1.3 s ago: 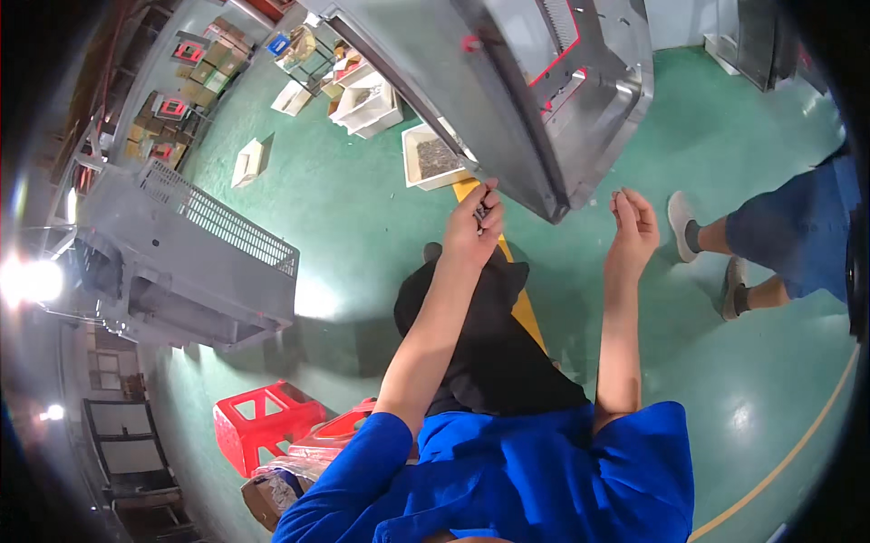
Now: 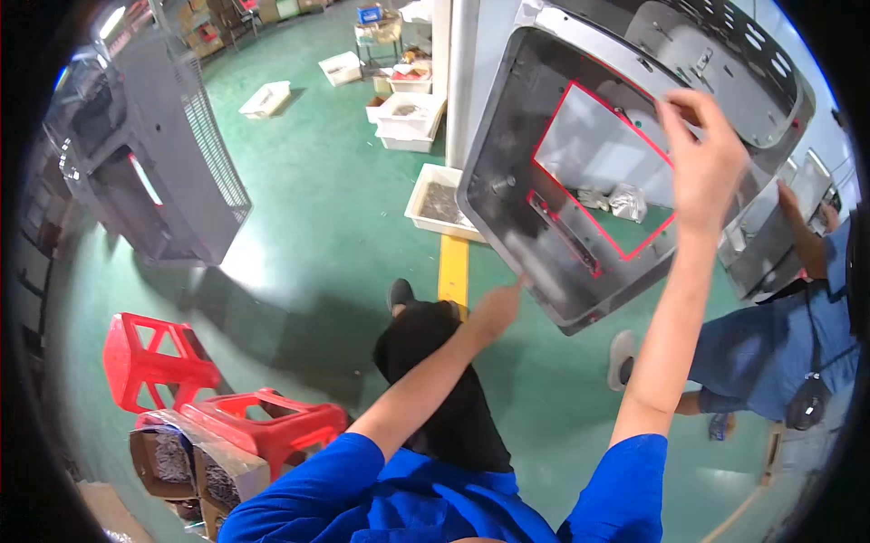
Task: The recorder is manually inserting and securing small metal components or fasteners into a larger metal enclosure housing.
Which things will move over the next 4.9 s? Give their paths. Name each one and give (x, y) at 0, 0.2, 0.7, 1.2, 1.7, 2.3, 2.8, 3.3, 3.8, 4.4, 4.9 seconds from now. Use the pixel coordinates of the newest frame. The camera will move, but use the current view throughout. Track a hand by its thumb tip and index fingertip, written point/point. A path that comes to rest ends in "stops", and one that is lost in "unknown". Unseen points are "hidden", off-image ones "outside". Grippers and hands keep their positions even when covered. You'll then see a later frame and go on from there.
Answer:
gray enclosure housing with red-trimmed window: (618, 170) (634, 170) (620, 163) (549, 132) (481, 124) (487, 133) (498, 128) (483, 117) (442, 100) (359, 139) (357, 167)
handful of small dark fasteners: hidden hidden hidden hidden (481, 246) (461, 253) (491, 259) (490, 256) (455, 249) (382, 252) (334, 248)
small metal fastener: (661, 100) (727, 138) (730, 132) (671, 81) hidden hidden hidden hidden hidden hidden hidden
small metal fastener: hidden hidden hidden hidden hidden hidden (500, 70) (408, 29) (321, 27) hidden hidden
left hand: (509, 301)/(519, 272) (514, 303)/(525, 275) (533, 270)/(540, 273) (527, 256)/(530, 258) (475, 218)/(492, 226) (460, 227)/(465, 238) (490, 237)/(501, 249) (486, 235)/(497, 250) (453, 226)/(464, 239) (388, 230)/(396, 242) (340, 228)/(349, 241)
right hand: (664, 115)/(671, 107) (728, 148)/(732, 144) (731, 140)/(734, 134) (674, 88)/(683, 86) (481, 240)/(482, 232) (466, 241)/(467, 238) (500, 80)/(511, 66) (427, 36)/(420, 29) (367, 54)/(342, 32) (528, 488)/(542, 472) (571, 493)/(583, 479)

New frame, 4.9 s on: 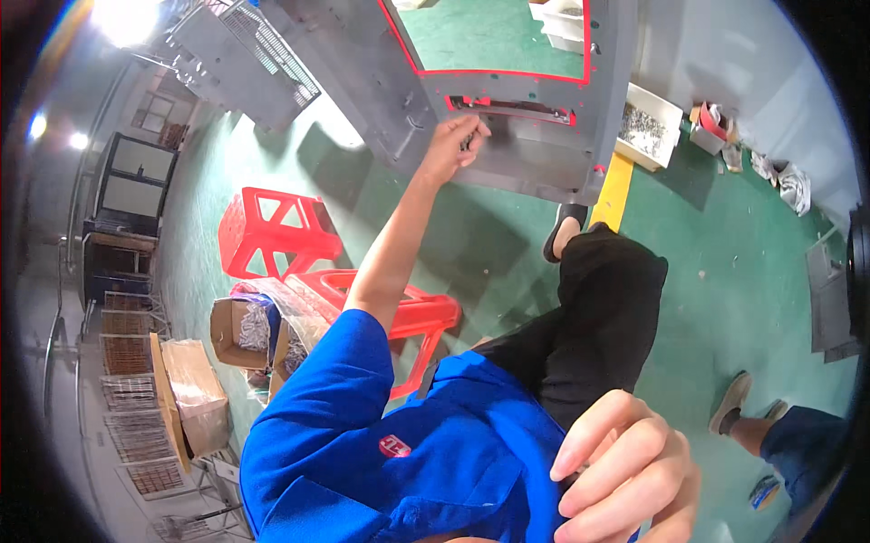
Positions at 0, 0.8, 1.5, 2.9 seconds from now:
gray enclosure housing with red-trimmed window: (489, 48) (469, 15) (448, 87) (398, 83)
handful of small dark fasteners: (468, 140) hidden hidden (619, 219)
left hand: (477, 119)/(486, 134) (503, 154)/(508, 173) (521, 131)/(532, 147) (633, 191)/(640, 198)
right hand: outside outside (567, 227)/(567, 216) (637, 269)/(654, 249)

